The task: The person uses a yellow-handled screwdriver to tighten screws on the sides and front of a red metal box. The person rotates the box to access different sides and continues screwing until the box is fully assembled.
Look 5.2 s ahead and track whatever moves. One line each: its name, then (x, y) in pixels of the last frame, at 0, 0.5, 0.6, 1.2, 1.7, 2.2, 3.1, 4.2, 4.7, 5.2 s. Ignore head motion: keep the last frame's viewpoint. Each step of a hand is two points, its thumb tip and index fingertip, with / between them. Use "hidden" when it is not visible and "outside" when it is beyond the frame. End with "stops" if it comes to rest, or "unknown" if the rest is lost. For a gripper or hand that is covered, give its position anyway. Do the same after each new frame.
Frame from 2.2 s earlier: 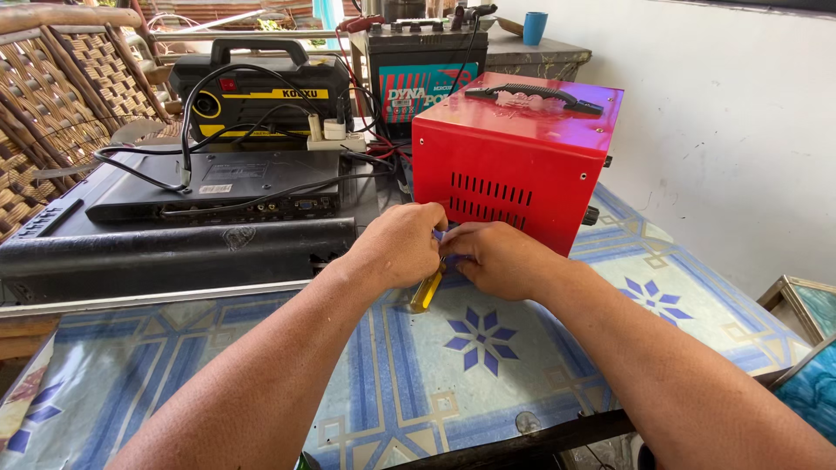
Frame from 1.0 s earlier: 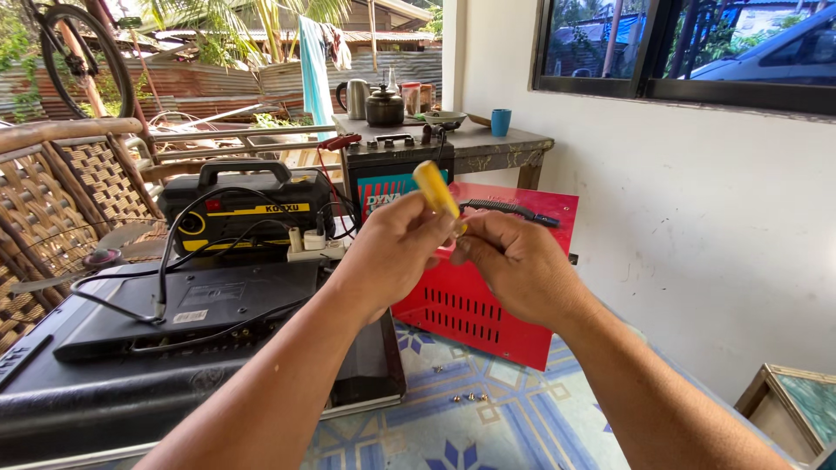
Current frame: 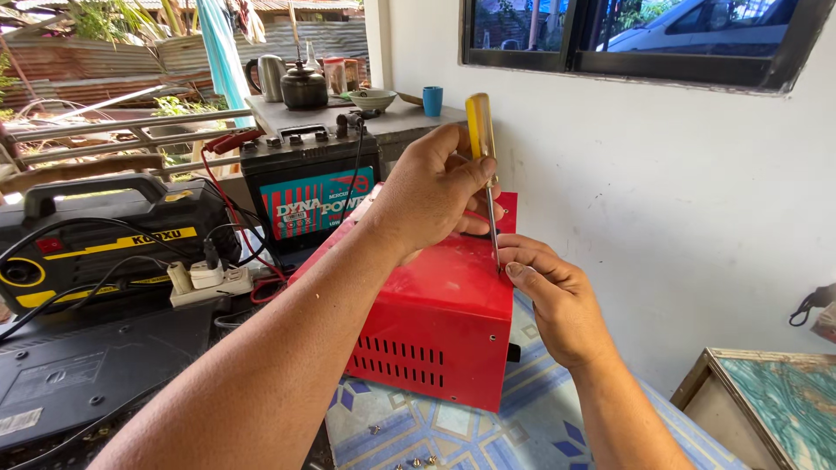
yellow-handled screwdriver: (486, 170) (489, 169) (490, 168) (496, 169) (505, 167) (506, 168) (506, 170) (502, 170) (511, 170) (514, 169)
left hand: (492, 160)/(490, 158) (495, 158)/(491, 153) (495, 158)/(494, 153) (501, 155)/(500, 152) (510, 161)/(507, 155) (516, 168)/(514, 173) (522, 169)/(512, 176) (519, 156)/(509, 166) (527, 152)/(528, 150) (533, 153)/(530, 152)

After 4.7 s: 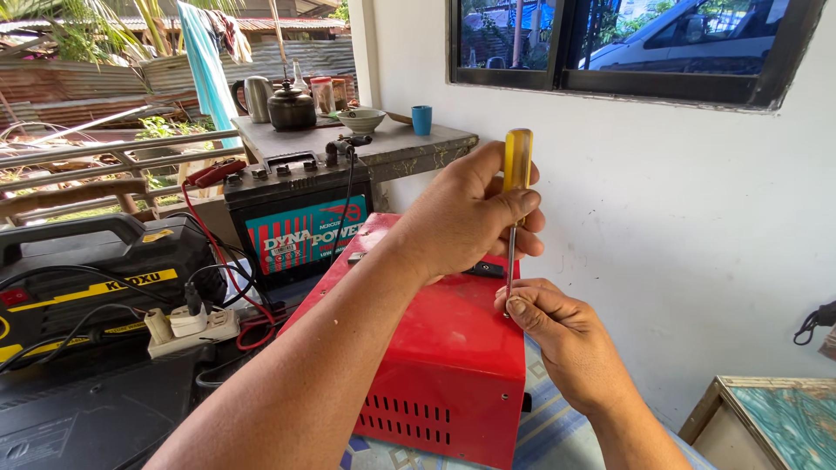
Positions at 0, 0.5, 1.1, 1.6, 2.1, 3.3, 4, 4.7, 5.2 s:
left hand: (531, 191)/(531, 187) (538, 191)/(533, 189) (532, 171)/(533, 174) (532, 179)/(506, 180) (530, 173)/(541, 134) (535, 169)/(508, 166) (542, 167)/(538, 161) (534, 191)/(502, 189) (534, 194)/(503, 199)

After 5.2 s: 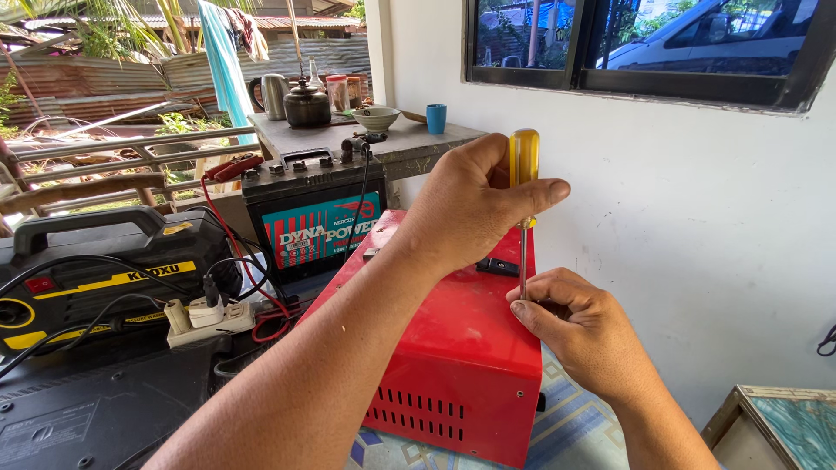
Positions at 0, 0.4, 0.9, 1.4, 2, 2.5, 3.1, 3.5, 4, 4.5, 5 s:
yellow-handled screwdriver: (525, 214) (532, 215) (529, 214) (533, 215) (533, 216) (531, 214) (539, 214) (537, 217) (532, 217) (463, 167) (309, 224)
red metal box with black handle: (452, 343) (452, 343) (452, 343) (452, 343) (452, 343) (452, 343) (452, 343) (452, 343) (452, 343) (452, 343) (435, 330)
left hand: (554, 195)/(521, 200) (553, 194)/(533, 200) (550, 206)/(524, 215) (559, 194)/(535, 193) (566, 179)/(568, 167) (559, 179)/(561, 172) (566, 194)/(549, 195) (570, 175)/(575, 169) (583, 182)/(563, 188) (478, 133)/(464, 157) (281, 199)/(295, 209)
right hand: (520, 306)/(514, 306) (522, 305)/(516, 307) (522, 306)/(514, 309) (521, 304)/(514, 309) (523, 303)/(515, 308) (526, 303)/(518, 305) (527, 305)/(523, 307) (528, 304)/(521, 308) (526, 303)/(522, 306) (510, 304)/(525, 311) (526, 311)/(530, 319)

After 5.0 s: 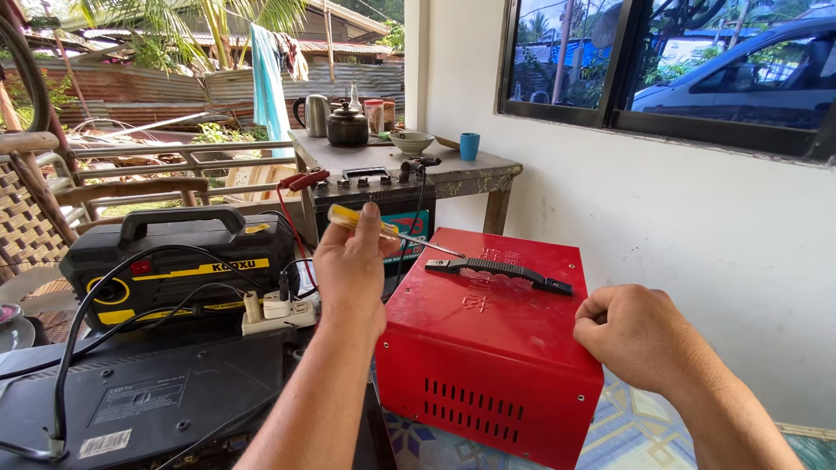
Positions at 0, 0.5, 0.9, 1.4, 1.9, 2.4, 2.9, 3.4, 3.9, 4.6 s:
yellow-handled screwdriver: (389, 231) (389, 264) (391, 274) (383, 290) (378, 250) (366, 264) (373, 269) (381, 273) (386, 276) (422, 287)
red metal box with black handle: (490, 339) (500, 337) (508, 346) (521, 354) (520, 353) (532, 353) (528, 350) (528, 354) stops
left hand: (369, 207)/(377, 217) (359, 233)/(375, 247) (357, 241)/(376, 258) (351, 250)/(373, 268) (367, 222)/(371, 218) (354, 235)/(365, 236) (365, 245)/(372, 249) (369, 255)/(375, 251) (375, 257)/(380, 254) (409, 273)/(416, 263)
right hand: (584, 327)/(585, 336) (580, 311)/(587, 323) (588, 311)/(591, 323) (605, 324)/(618, 331) (621, 326)/(618, 337) (633, 326)/(637, 334) (634, 331)/(632, 338) (627, 325)/(623, 333) (617, 314)/(616, 322) outside

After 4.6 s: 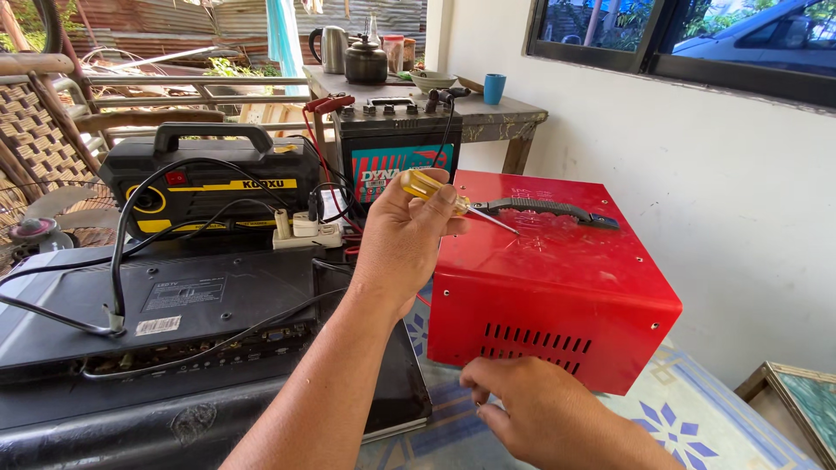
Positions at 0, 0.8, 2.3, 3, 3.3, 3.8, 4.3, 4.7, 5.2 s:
yellow-handled screwdriver: (457, 202) (456, 205) (411, 121) (429, 167) (423, 175) (423, 186) (430, 196) (427, 139) (436, 134)
red metal box with black handle: (545, 277) (532, 274) (517, 278) (518, 280) (518, 266) (524, 264) (537, 266) (530, 267) (530, 266)
left hand: (447, 187)/(451, 180) (441, 191)/(446, 201) (416, 116)/(416, 107) (441, 168)/(443, 156) (436, 178)/(433, 163) (434, 187)/(429, 172) (441, 198)/(433, 183) (442, 142)/(434, 131) (451, 92)/(441, 127)
right hand: (480, 411)/(469, 390) (582, 269)/(635, 224) (590, 223)/(638, 213) (576, 231)/(621, 215) (585, 205)/(601, 201) (583, 208)/(587, 192) (574, 205)/(587, 196) (525, 217)/(524, 180) (477, 241)/(476, 214)

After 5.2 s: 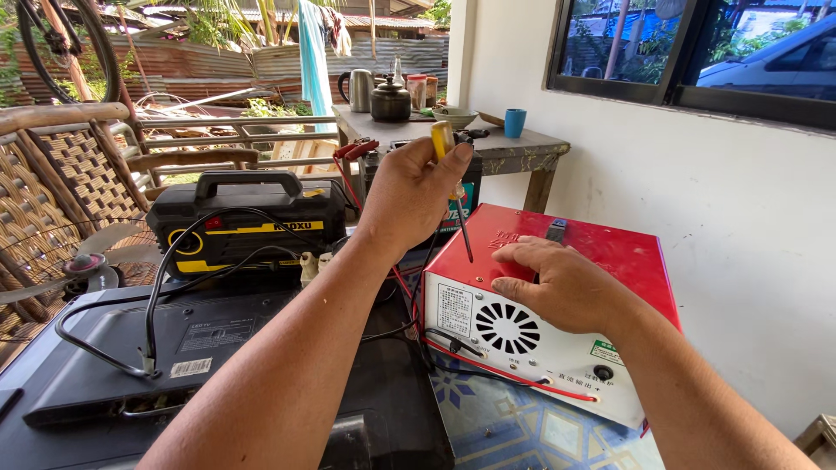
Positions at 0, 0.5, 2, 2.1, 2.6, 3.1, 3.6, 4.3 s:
yellow-handled screwdriver: (453, 183) (474, 191) (481, 196) (479, 196) (490, 195) (485, 196) (492, 199) (493, 196)
left hand: (468, 146)/(458, 175) (493, 147)/(475, 174) (511, 174)/(471, 185) (508, 175)/(480, 182) (509, 172)/(480, 172) (500, 162)/(482, 150) (521, 159)/(501, 132) (516, 156)/(516, 123)
right hand: (496, 284)/(495, 256) (494, 287)/(493, 268) (475, 264)/(477, 269) (480, 263)/(478, 269) (477, 265)/(481, 276) stops

